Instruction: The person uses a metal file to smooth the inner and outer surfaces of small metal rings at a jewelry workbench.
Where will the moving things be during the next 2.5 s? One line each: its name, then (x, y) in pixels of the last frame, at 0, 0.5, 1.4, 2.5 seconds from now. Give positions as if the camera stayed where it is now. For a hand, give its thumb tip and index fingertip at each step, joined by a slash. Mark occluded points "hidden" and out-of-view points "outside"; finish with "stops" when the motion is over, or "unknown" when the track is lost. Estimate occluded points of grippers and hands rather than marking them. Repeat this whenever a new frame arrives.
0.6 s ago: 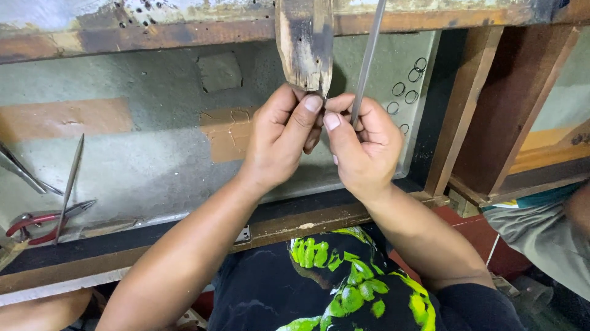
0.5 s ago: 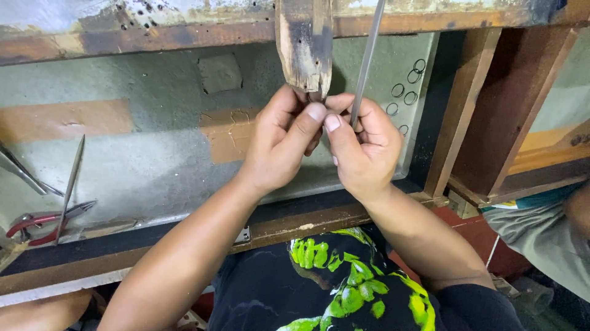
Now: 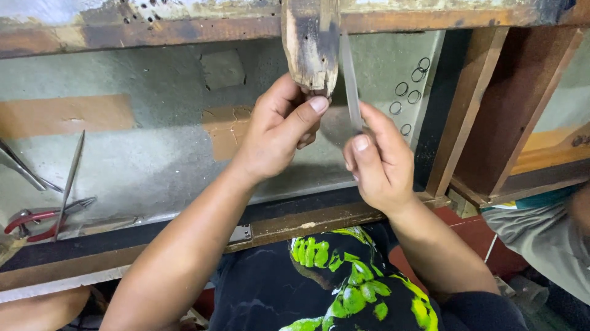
long metal file: (350, 85) (341, 112) (338, 97) (320, 57)
left hand: (320, 100)/(319, 105) (323, 100)/(320, 94) (321, 102)/(321, 97) (318, 101)/(323, 89)
right hand: (360, 138)/(351, 101) (352, 155)/(355, 127) (347, 148)/(352, 122) (336, 118)/(338, 84)

